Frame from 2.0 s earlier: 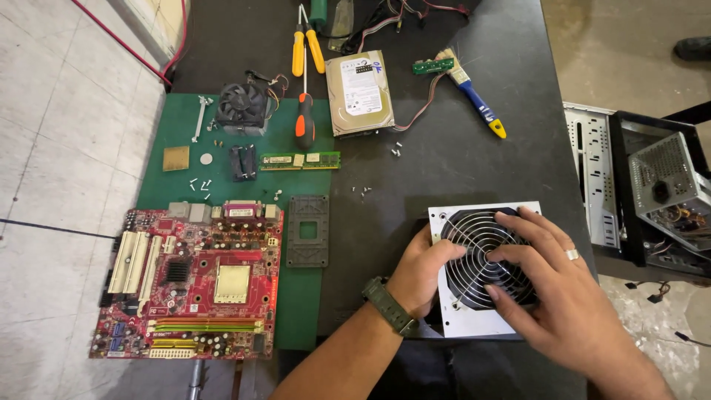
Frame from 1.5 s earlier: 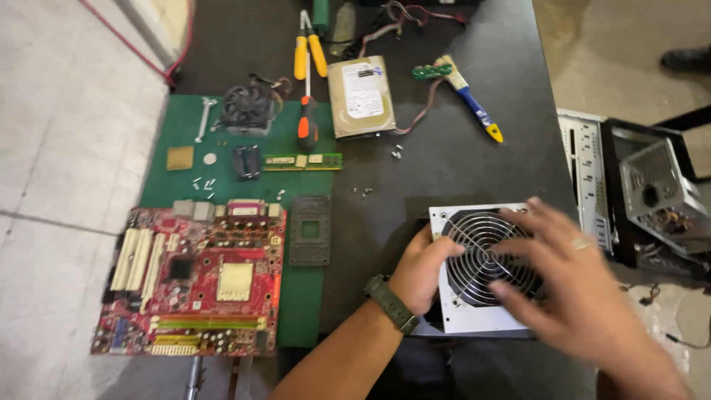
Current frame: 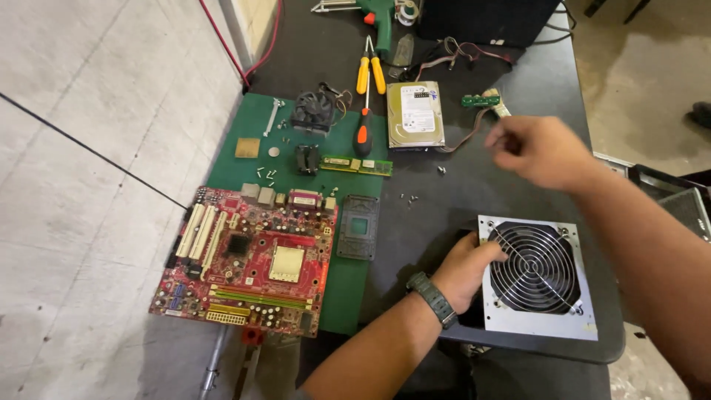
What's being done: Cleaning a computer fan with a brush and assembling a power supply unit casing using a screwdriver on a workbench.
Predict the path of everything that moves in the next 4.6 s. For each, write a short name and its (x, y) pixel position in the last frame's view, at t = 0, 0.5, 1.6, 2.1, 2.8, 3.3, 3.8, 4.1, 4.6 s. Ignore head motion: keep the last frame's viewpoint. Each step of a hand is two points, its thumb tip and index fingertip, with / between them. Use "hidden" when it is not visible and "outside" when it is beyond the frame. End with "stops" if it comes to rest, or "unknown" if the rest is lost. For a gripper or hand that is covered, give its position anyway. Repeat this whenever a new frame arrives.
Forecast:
right hand: (499, 158)/(487, 146) (519, 219)/(514, 205) (493, 231)/(500, 228) (494, 226)/(498, 223) (493, 228)/(504, 228) (492, 227)/(507, 227) (492, 228)/(512, 229) (491, 227)/(500, 225) (485, 221)/(504, 224)

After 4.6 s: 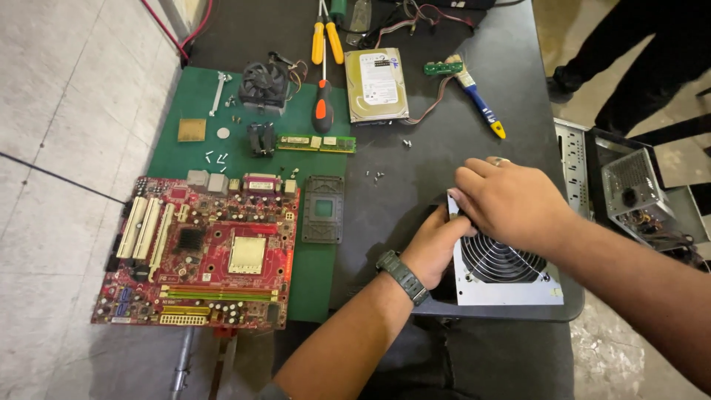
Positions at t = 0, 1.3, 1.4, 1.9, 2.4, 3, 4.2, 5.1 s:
power supply cover with fan and wire grille: (503, 248) (513, 260) (515, 258) (512, 265) (504, 264) (502, 260) (503, 261) (505, 256)
small silver screw: hidden (533, 213) (531, 212) (508, 208) (493, 223) (487, 226) (471, 203) hidden
left hand: (475, 236)/(479, 215) (486, 252)/(489, 206) (490, 251)/(492, 204) (486, 252)/(491, 216) (480, 250)/(482, 220) (480, 240)/(479, 216) (478, 238)/(478, 215) (484, 235)/(480, 215)
right hand: (453, 194)/(472, 195) (539, 212)/(545, 207) (538, 213)/(542, 208) (515, 210)/(521, 205) (504, 226)/(506, 215) (498, 228)/(496, 217) (480, 205)/(482, 203) (493, 215)/(484, 212)

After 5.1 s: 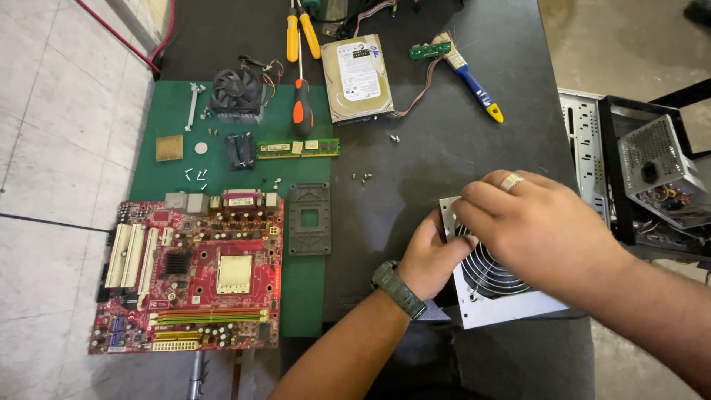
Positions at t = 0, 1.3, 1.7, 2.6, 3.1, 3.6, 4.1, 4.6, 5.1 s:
power supply cover with fan and wire grille: (502, 258) (503, 256) (501, 250) (502, 242) (505, 244) (502, 248) (512, 246) stops
black and orange screwdriver: (300, 84) (300, 84) (300, 84) (300, 84) (300, 84) (301, 85) (374, 41) (581, 161) (551, 161)
right hand: (481, 220)/(470, 217) (487, 220)/(476, 217) (476, 216)/(479, 218) (485, 106)/(501, 95) (453, 89)/(477, 93) (327, 119)/(302, 116) (402, 63)/(381, 16) outside/(709, 68) (650, 123)/(663, 79)

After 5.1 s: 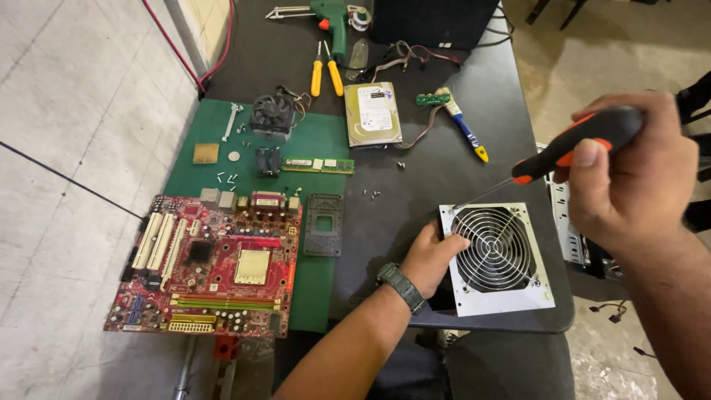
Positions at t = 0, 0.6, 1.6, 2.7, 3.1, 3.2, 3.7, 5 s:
black and orange screwdriver: (526, 177) (523, 177) (526, 188) (556, 193) (522, 208) (509, 214) (500, 180) (509, 175)
right hand: (586, 137)/(595, 113) (587, 145)/(598, 119) (602, 162)/(597, 137) (659, 184)/(625, 163) (593, 217)/(595, 184) (574, 240)/(573, 189) (539, 170)/(570, 125) (545, 165)/(588, 132)

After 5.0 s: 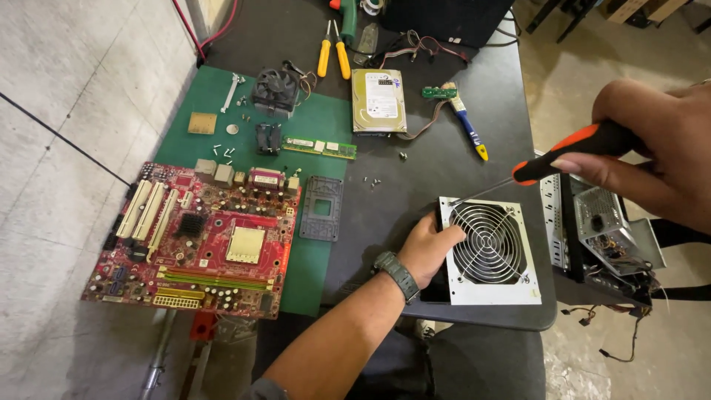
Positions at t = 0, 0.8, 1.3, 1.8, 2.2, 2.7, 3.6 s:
black and orange screwdriver: (524, 174) (524, 180) (596, 253) (664, 322) (558, 295) (555, 298) (601, 320)
left hand: (462, 232)/(465, 228) (454, 227)/(458, 223) (461, 240)/(458, 218) (460, 244)/(463, 219) (457, 223)/(452, 210) (447, 209)/(456, 207) (398, 245)/(397, 244)
right hand: (562, 167)/(608, 137) (557, 161)/(608, 161) unknown

